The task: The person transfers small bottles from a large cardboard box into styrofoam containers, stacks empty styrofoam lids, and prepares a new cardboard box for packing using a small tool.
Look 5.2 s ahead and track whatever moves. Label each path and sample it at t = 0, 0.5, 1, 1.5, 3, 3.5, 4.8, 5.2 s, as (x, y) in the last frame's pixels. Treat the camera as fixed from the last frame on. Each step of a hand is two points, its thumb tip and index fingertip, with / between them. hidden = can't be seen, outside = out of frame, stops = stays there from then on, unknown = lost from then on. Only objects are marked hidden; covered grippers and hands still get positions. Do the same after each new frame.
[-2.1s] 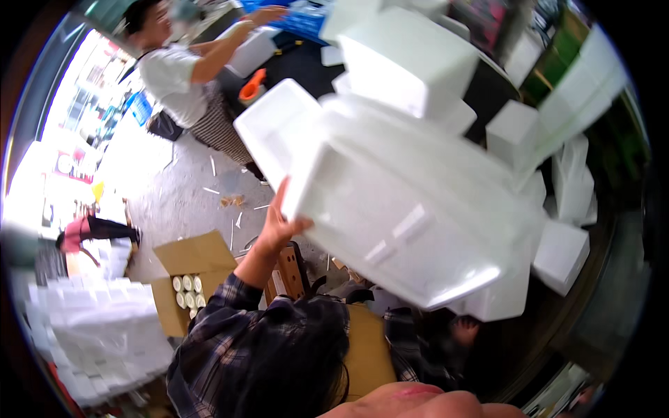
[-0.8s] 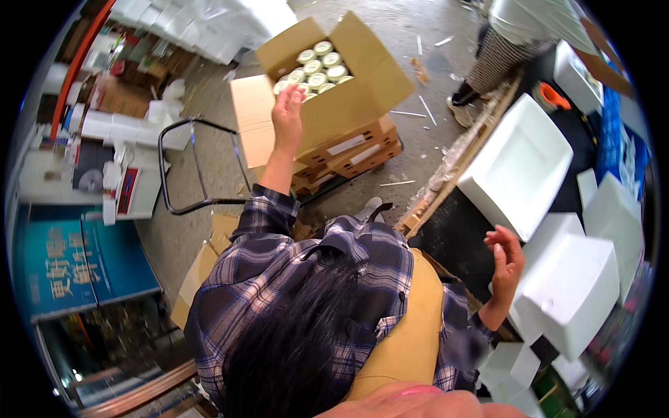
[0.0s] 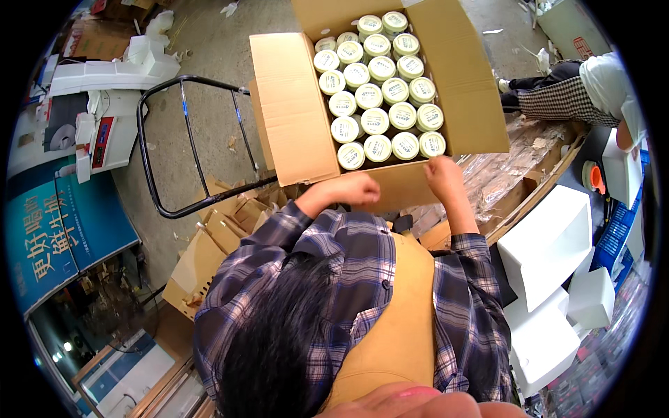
small white bottles: (346, 130) (337, 124) (348, 165) (403, 156) hidden hidden (520, 243) hidden
small white bottles: (405, 145) (399, 138) (376, 156) (459, 204) (532, 265) stops
small white bottles: hidden hidden hidden hidden (375, 129) (400, 116) (568, 222) hidden
small white bottles: (432, 144) (432, 144) (432, 144) (432, 144) (421, 146) (436, 126) (563, 242) (552, 247)
left hand: (368, 194)/(370, 190) (345, 138)/(337, 114) (340, 178)/(356, 152) (391, 181)/(419, 140) (372, 133)/(360, 136) (397, 113)/(385, 113) (548, 233)/(568, 232) (548, 241)/(560, 241)
right hand: (423, 167)/(429, 165) (395, 151)/(403, 128) (369, 162)/(375, 142) (443, 233)/(474, 188) (433, 146)/(435, 138) (443, 133)/(450, 133) (548, 254)/(569, 238) (557, 251)/(564, 236)

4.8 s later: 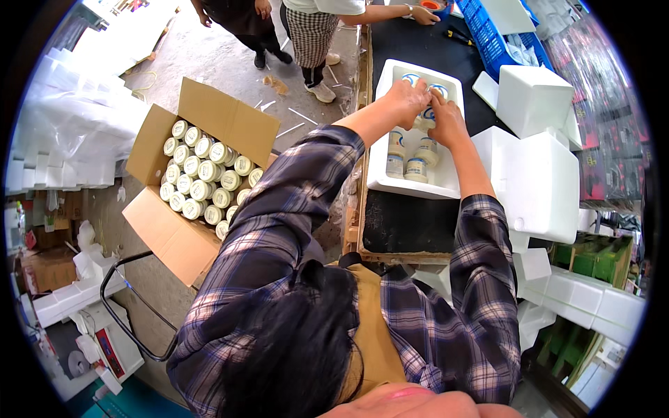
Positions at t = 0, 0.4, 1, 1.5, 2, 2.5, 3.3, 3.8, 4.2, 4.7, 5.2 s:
small white bottles: (433, 104) (427, 120) (426, 112) (426, 112) (426, 112) hidden hidden hidden hidden hidden hidden
small white bottles: hidden (187, 212) (190, 211) (187, 199) (200, 181) (437, 144) hidden hidden hidden hidden hidden
small white bottles: hidden (214, 156) (223, 151) (205, 171) (250, 175) (418, 167) (402, 158) (389, 158) hidden hidden hidden
small white bottle: hidden hidden hidden hidden hidden hidden hidden (193, 228) (208, 222) (211, 206) (219, 203)
small white bottle: hidden hidden hidden hidden hidden hidden hidden (219, 177) (228, 172) (216, 181) (347, 185)
left hand: (405, 118)/(421, 94) (406, 123)/(418, 108) (198, 211)/(209, 210) (197, 201)/(203, 203) (209, 203)/(207, 170) (410, 164)/(437, 124) (406, 120)/(416, 102) (356, 161)/(368, 139) (227, 221)/(210, 213) (225, 202)/(209, 198) (220, 200)/(216, 194)
right hand: (435, 130)/(432, 96) (433, 117)/(424, 101) (228, 147)/(237, 156) (213, 167)/(222, 160) (263, 205)/(258, 152) (408, 179)/(415, 143) (395, 166)/(407, 141) (390, 184)/(392, 174) (236, 186)/(228, 174) (232, 187)/(226, 166) (364, 208)/(373, 168)

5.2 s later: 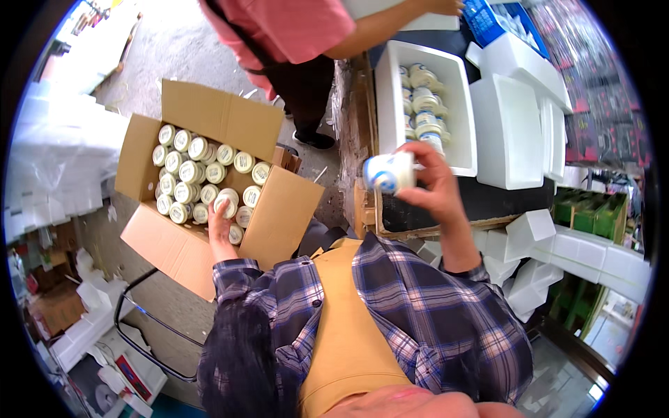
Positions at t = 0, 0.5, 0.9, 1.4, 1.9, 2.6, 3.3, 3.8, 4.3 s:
white styrofoam box: (425, 110) (425, 110) (420, 110) (419, 110) (421, 101) (365, 7) (417, 15) stops
white styrofoam box: (402, 15) (402, 15) (402, 15) (402, 15) (444, 27) (549, 61) (440, 130) (435, 161) (437, 138)
small white bottle: (226, 203) (431, 116) (416, 122) (418, 132) (418, 132) hidden hidden hidden hidden
small white bottle: (390, 172) (461, 110) (427, 76) hidden hidden hidden hidden hidden hidden
left hand: (227, 199)/(221, 193) (416, 150)/(422, 103) (405, 150)/(407, 108) (396, 182)/(411, 142) (400, 168)/(408, 125) (386, 41)/(378, 15) (358, 163)/(355, 152) (371, 198)/(361, 174) (210, 216)/(206, 203)
right hand: (399, 192)/(404, 152) (450, 121)/(456, 96) (413, 85)/(417, 61) (488, 124)/(500, 107) (463, 59)/(460, 48) (563, 128)/(574, 116) (520, 33)/(527, 18) (439, 198)/(439, 171) (317, 188)/(309, 172)

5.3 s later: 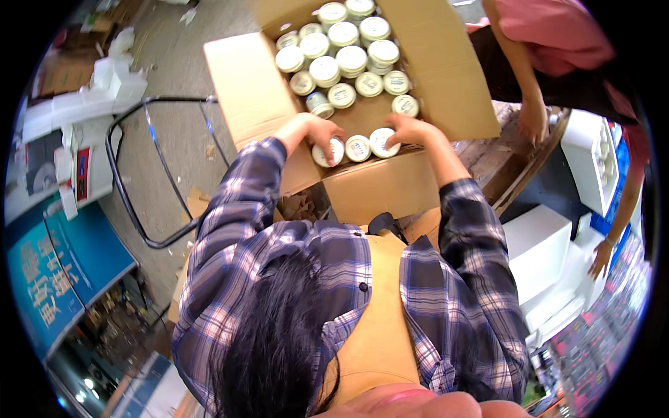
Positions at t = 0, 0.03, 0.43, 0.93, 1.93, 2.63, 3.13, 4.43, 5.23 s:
small white bottles: (328, 152) (333, 147) (384, 106) (532, 254) hidden hidden (509, 270) stops
small white bottles: (385, 142) (389, 143) (453, 160) (528, 276) hidden hidden (511, 289) stops
small white bottles: (319, 104) (319, 104) hidden hidden (342, 111) (345, 99) (545, 252) hidden hidden
small white bottles: (405, 107) (405, 107) (405, 107) (405, 107) (409, 114) (364, 151) (554, 295) hidden hidden
small white bottles: hidden hidden hidden hidden hidden hidden hidden (334, 66) (332, 81)
left hand: (330, 164)/(344, 142) (329, 161)/(344, 139) (360, 131)/(373, 71) (499, 257)/(518, 259) (336, 113)/(328, 113) (342, 97)/(341, 88) (527, 275)/(565, 248) (327, 71)/(325, 84) (334, 75)/(328, 83)
right hand: (387, 146)/(385, 129) (386, 151)/(383, 134) (431, 191)/(450, 136) (498, 281)/(523, 264) (409, 118)/(411, 102) (356, 158)/(356, 142) (533, 298)/(564, 285) (403, 94)/(409, 99) (382, 84)/(394, 81)

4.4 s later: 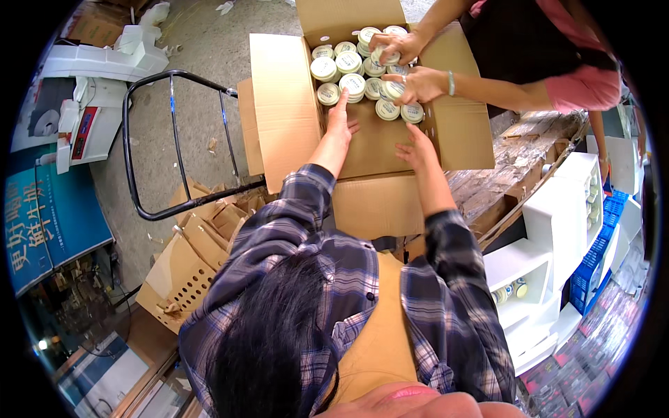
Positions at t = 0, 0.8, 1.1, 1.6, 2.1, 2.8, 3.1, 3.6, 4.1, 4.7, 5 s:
small white bottles: (352, 86) (348, 99) (348, 107) (518, 216) (528, 287) hidden hidden hidden hidden hidden hidden
small white bottle: hidden (388, 106) (374, 112) (519, 229) (521, 293) (520, 290) (503, 297) hidden hidden (490, 294) (490, 294)
small white bottle: (388, 108) (380, 114) (407, 164) (454, 282) hidden hidden hidden hidden hidden hidden hidden
left hand: (347, 88)/(339, 101) (351, 94)/(342, 101) (349, 102)/(351, 104) (512, 225)/(516, 208) (512, 294)/(542, 280) (356, 248)/(360, 243) (325, 263)/(324, 258) (256, 251)/(243, 244) (213, 222)/(206, 214) (351, 308)/(351, 300) (351, 311)/(351, 303)
right hand: (410, 122)/(413, 128) (392, 110)/(402, 110) (383, 110)/(386, 103) (516, 247)/(522, 241) (517, 302)/(527, 302) (525, 291)/(533, 287) (511, 308)/(519, 302) (375, 223)/(376, 186) (404, 206)/(406, 180) (414, 282)/(415, 276) (411, 282)/(410, 276)

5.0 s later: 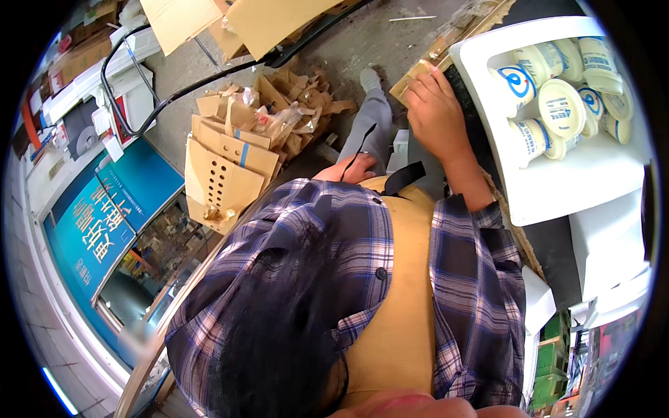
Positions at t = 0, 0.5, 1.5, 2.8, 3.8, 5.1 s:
small white bottle: hidden hidden hidden (273, 95) (556, 130) hidden
left hand: (373, 176)/(375, 165) (377, 183)/(379, 174) (357, 130)/(354, 130) (290, 91)/(294, 85) (528, 155)/(559, 127) outside
right hand: (414, 103)/(409, 93) (421, 108)/(412, 95) (476, 65)/(486, 54) (434, 70)/(446, 66) (577, 111)/(586, 99) outside

